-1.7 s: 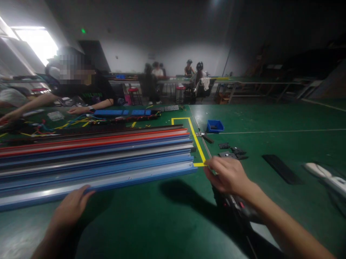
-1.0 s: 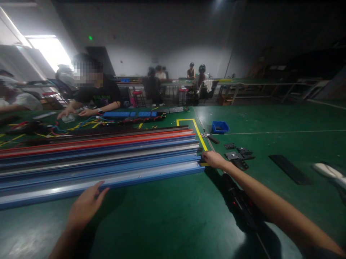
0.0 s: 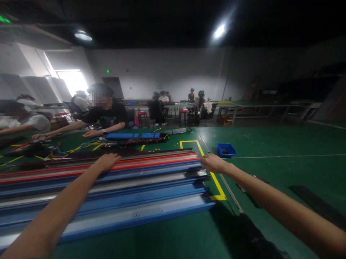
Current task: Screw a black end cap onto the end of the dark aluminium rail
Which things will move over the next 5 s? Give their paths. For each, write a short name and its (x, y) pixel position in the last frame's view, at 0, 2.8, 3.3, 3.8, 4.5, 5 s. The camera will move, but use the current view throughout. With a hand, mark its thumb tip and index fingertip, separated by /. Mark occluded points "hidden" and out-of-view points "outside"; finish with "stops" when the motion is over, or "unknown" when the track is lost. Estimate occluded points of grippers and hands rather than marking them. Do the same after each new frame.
dark aluminium rail: (119, 155) (115, 150) (109, 154) (99, 162) (88, 185) (85, 197)
left hand: (116, 160)/(120, 160) (99, 153)/(105, 150) (92, 159)/(97, 156) unknown

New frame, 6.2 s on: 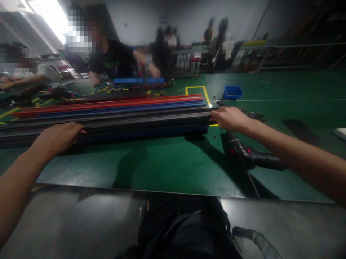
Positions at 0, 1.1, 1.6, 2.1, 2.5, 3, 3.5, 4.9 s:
dark aluminium rail: (105, 127) (108, 142) (112, 142) (126, 139) stops
red aluminium rail: (111, 105) (111, 105) (111, 105) (111, 105) (120, 105) (124, 106) (128, 105) (128, 102)
right hand: (212, 119)/(214, 119) (202, 141)/(202, 141) (205, 141)/(201, 142) (202, 113)/(205, 115) (194, 97)/(194, 99) (191, 97)/(192, 99) (190, 96)/(191, 99) (188, 94)/(190, 96)

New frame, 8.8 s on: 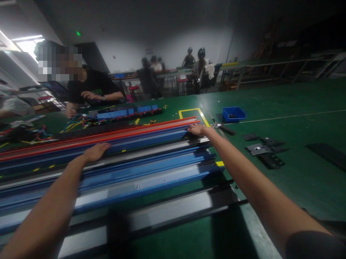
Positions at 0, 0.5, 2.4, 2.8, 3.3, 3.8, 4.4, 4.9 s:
dark blue aluminium rail: (111, 145) (105, 147) (97, 148) stops
dark aluminium rail: (111, 159) (111, 159) (103, 156) (107, 153) (109, 152) (109, 150) (97, 150) (97, 150)
blue aluminium rail: (111, 173) (111, 173) (111, 173) (111, 173) (111, 173) (111, 173) (84, 186) (83, 187)
right hand: (188, 133)/(189, 129) (188, 129)/(191, 129) (192, 142)/(192, 137) (190, 140)/(190, 136) (189, 136)/(190, 137) (190, 139)/(190, 135) (189, 148)/(188, 147) (192, 152)/(192, 154)

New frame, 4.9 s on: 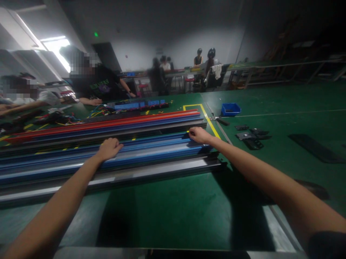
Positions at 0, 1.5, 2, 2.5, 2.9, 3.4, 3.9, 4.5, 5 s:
blue aluminium rail: (111, 151) (117, 146) (119, 144) (116, 144) (120, 140) (126, 138) (130, 137) stops

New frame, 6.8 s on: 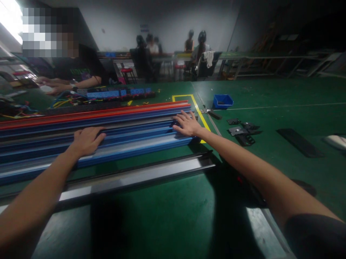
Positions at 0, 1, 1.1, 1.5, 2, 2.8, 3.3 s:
dark aluminium rail: (105, 183) (105, 183) (105, 183) (105, 183) (105, 183) (75, 195) (39, 209)
blue rail with silver channel: (105, 151) (107, 148) (108, 148) (109, 146) (106, 148) (82, 154) (82, 154)
left hand: (104, 133)/(105, 129) (105, 131)/(104, 128) (105, 130)/(103, 129) (106, 128)/(102, 131) (106, 128)/(102, 131) (176, 181)/(175, 157) (131, 189)/(133, 167)
right hand: (173, 126)/(173, 118) (172, 124)/(176, 120) (172, 123)/(175, 120) (173, 120)/(178, 121) (174, 119)/(179, 121) (184, 111)/(185, 112) (202, 145)/(202, 146)

